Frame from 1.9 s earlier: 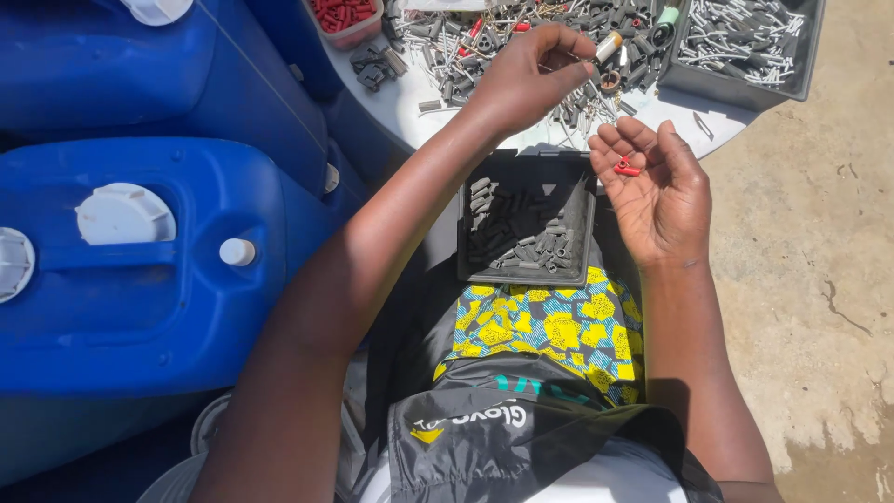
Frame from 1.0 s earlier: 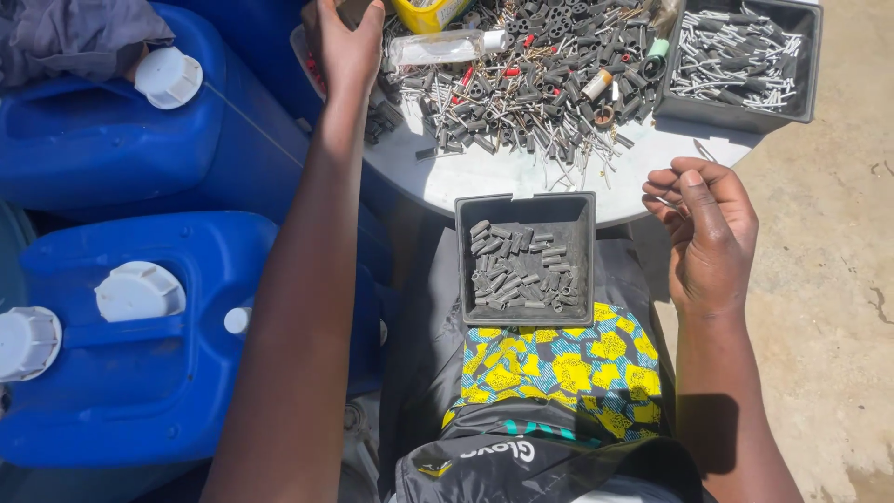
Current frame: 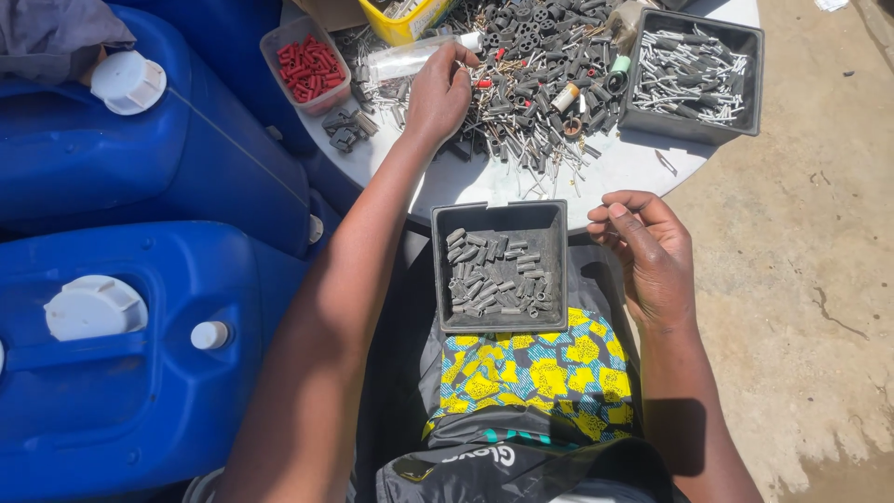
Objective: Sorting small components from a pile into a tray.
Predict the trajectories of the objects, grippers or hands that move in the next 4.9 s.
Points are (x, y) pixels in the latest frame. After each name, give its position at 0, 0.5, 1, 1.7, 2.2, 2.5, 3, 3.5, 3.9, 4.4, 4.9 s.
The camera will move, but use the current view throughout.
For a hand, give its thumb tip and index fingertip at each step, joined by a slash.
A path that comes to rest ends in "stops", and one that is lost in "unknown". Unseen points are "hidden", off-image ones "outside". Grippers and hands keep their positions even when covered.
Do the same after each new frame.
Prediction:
red plastic sleeve: (483, 84) (483, 84) (483, 80) (496, 218) (506, 334) (494, 326) (475, 313) (473, 320) (480, 322) (476, 323) (470, 318)
left hand: (458, 75)/(472, 68) (467, 90)/(475, 84) (480, 83)/(478, 83) (500, 245)/(505, 228) (523, 308)/(537, 302) (507, 303)/(518, 292) (481, 288)/(476, 263) (482, 293)/(496, 268) (489, 295)/(507, 275) (487, 297)/(503, 277) (476, 291)/(482, 270)
right hand: (615, 209)/(608, 200) (612, 214)/(607, 206) (617, 215)/(609, 206) (513, 106)/(509, 83) (504, 118)/(490, 100) (522, 102)/(519, 90) (525, 196)/(513, 187) (514, 115)/(509, 112) (484, 120)/(488, 103) (529, 103)/(533, 94) (531, 201)/(503, 165)

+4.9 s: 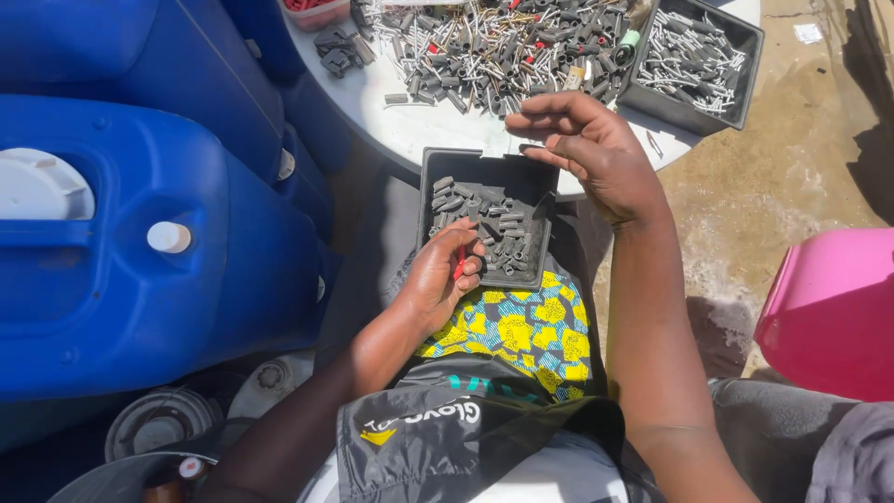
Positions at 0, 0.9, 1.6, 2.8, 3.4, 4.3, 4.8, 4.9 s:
handful of grey sleeves: (531, 148) (565, 112) hidden (542, 182) (579, 137) hidden hidden hidden
grey sleeve with red insert: hidden hidden hidden hidden hidden (538, 118) (534, 145) (516, 178)
left hand: (471, 238)/(476, 221) (477, 243)/(490, 224) (467, 238)/(484, 220) (466, 246)/(481, 224) (459, 235)/(477, 218) (453, 223)/(468, 216) (473, 217)/(492, 203) (478, 206)/(502, 202)
right hand: (549, 146)/(526, 105) (560, 117)/(561, 101) (524, 100)/(536, 83) (577, 151)/(541, 140) (588, 146)/(583, 137) (537, 126)/(534, 110) (539, 151)/(539, 131) (519, 188)/(521, 165)

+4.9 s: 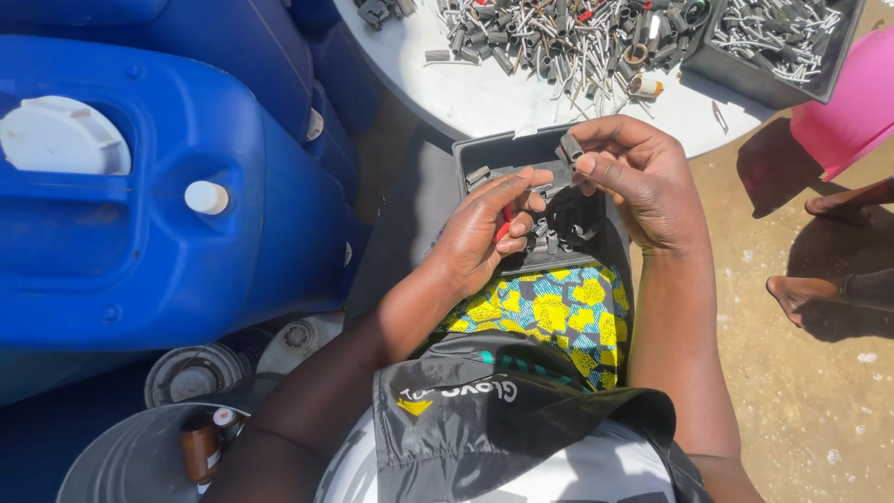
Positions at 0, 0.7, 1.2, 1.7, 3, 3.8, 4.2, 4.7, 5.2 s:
red plastic sleeve: (503, 229) (492, 211) (497, 215) (507, 217) (499, 218) (499, 217) (497, 217) (503, 215) (479, 229)
grey sleeve with red insert: (570, 148) (547, 203) (552, 200) (563, 198) (557, 196) (558, 198) (558, 202) (561, 208) (572, 184)
red plastic insert: hidden hidden hidden hidden hidden (553, 203) (553, 208) (556, 211) (490, 191)
left hand: (524, 177)/(549, 174) (545, 201)/(545, 193) (551, 203)/(552, 194) (568, 199)/(575, 194) (553, 209)/(552, 199) (555, 201)/(556, 199) (544, 205)/(545, 199) (550, 206)/(547, 203) (486, 181)/(501, 176)
right hand: (573, 159)/(575, 133) (537, 217)/(542, 175) (542, 223)/(554, 184) (567, 210)/(562, 185) (569, 189)/(555, 189) (559, 205)/(553, 191) (558, 208)/(553, 194) (569, 214)/(567, 200) (576, 210)/(561, 187)

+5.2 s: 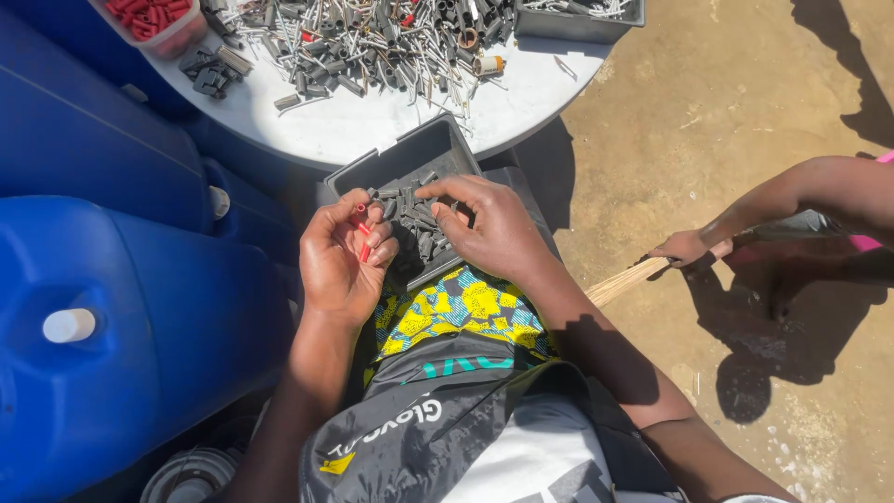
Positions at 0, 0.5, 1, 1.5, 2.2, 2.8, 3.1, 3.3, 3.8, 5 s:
red plastic sleeve: (365, 251) (336, 184) (214, 95) hidden hidden hidden hidden hidden hidden hidden
red plastic insert: (360, 214) (324, 159) (184, 81) hidden hidden hidden hidden hidden hidden hidden
few red plastic sleeves: hidden hidden hidden hidden (409, 27) (408, 2) (411, 3) (412, 5) outside hidden
left hand: (352, 206)/(366, 196) (313, 134)/(328, 116) (105, 56)/(153, 38) outside (345, 193)/(324, 177) (335, 177)/(320, 165) (340, 198)/(325, 174) (342, 202)/(326, 176) (290, 77)/(286, 53) (325, 49)/(308, 46)
right hand: (438, 203)/(417, 187) (439, 194)/(428, 178) (463, 182)/(454, 172) (474, 128)/(469, 117) (411, 32)/(417, 24) outside (416, 4)/outside (416, 2)/(422, 1) outside outside

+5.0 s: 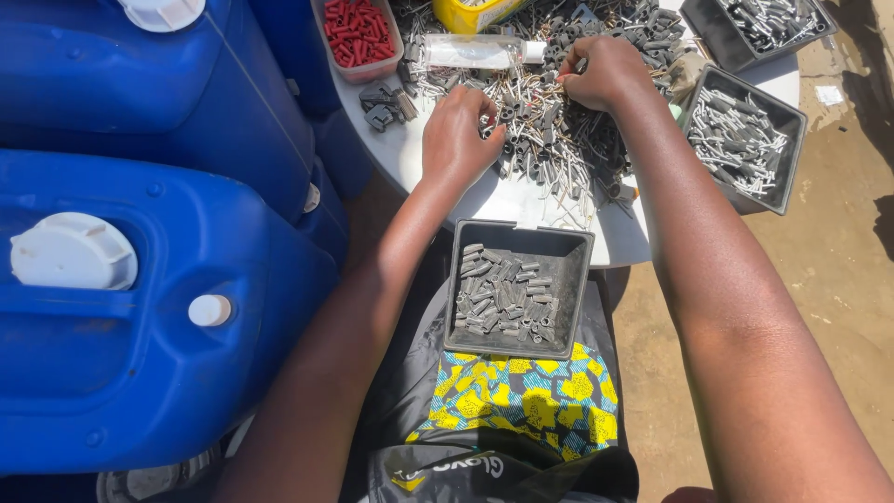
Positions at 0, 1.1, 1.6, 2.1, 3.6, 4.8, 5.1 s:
black plastic tray of grey sleeves: (518, 289) (518, 289) (518, 289) (518, 289) (558, 279) (545, 287) (534, 296)
few red plastic sleeves: hidden (631, 111) hidden hidden (633, 280) (614, 238) (621, 229)
red plastic sleeve: hidden (478, 106) (442, 123) hidden hidden (465, 253) (482, 267)
grey plastic sleeve: hidden hidden hidden (454, 254) (535, 219) (465, 268) (475, 286)
left hand: (500, 128)/(488, 122) (490, 106)/(490, 95) (453, 124)/(454, 108) (444, 250)/(455, 241) (529, 243)/(523, 213) (406, 219)/(485, 215) (408, 234)/(496, 227)
right hand: (566, 80)/(564, 78) (607, 114)/(598, 109) (624, 106)/(602, 95) (630, 133)/(610, 122) (599, 262)/(603, 249) (603, 233)/(582, 224) (599, 223)/(594, 216)

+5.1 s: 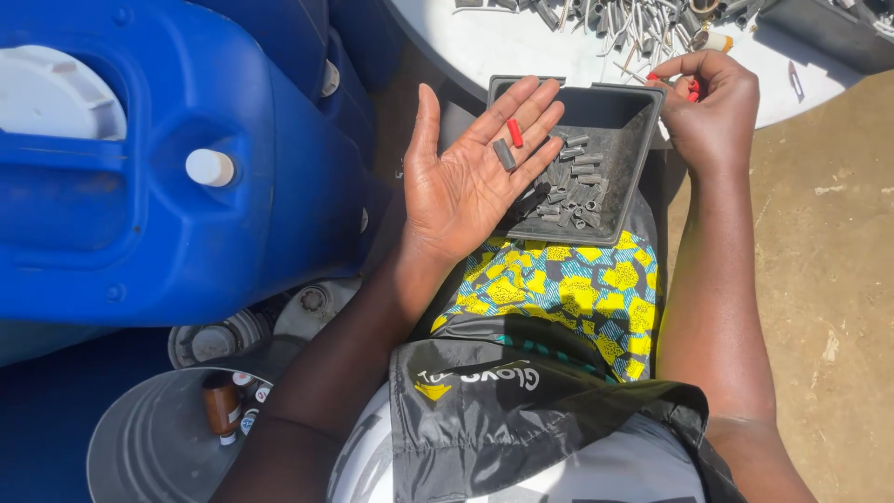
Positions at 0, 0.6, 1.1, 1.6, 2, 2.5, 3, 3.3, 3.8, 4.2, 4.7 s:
few red plastic sleeves: (693, 91) (609, 167) (596, 183) (608, 172) (495, 17) outside hidden hidden hidden hidden hidden
red plastic sleeve: (514, 133) (532, 152) (548, 167) hidden hidden hidden hidden hidden hidden hidden hidden
grey plastic sleeve: (504, 155) (520, 172) (535, 193) hidden hidden hidden hidden hidden hidden hidden hidden
grey plastic sleeve: hidden hidden hidden hidden hidden hidden hidden hidden outside (616, 78) (615, 134)
left hand: (423, 87)/(534, 79) (459, 114)/(549, 105) (481, 127)/(566, 120) (524, 131)/(573, 102) (529, 148)/(561, 134) outside outside (504, 41)/(526, 38) (547, 77)/(557, 70) (583, 111)/(594, 87) (599, 144)/(595, 124)
right hand: (665, 85)/(660, 75) (632, 140)/(603, 120) (541, 178)/(552, 169) (631, 148)/(606, 133) (559, 177)/(533, 184) (674, 154)/(653, 153) outside outside outside (607, 88)/(612, 61) (623, 140)/(627, 117)

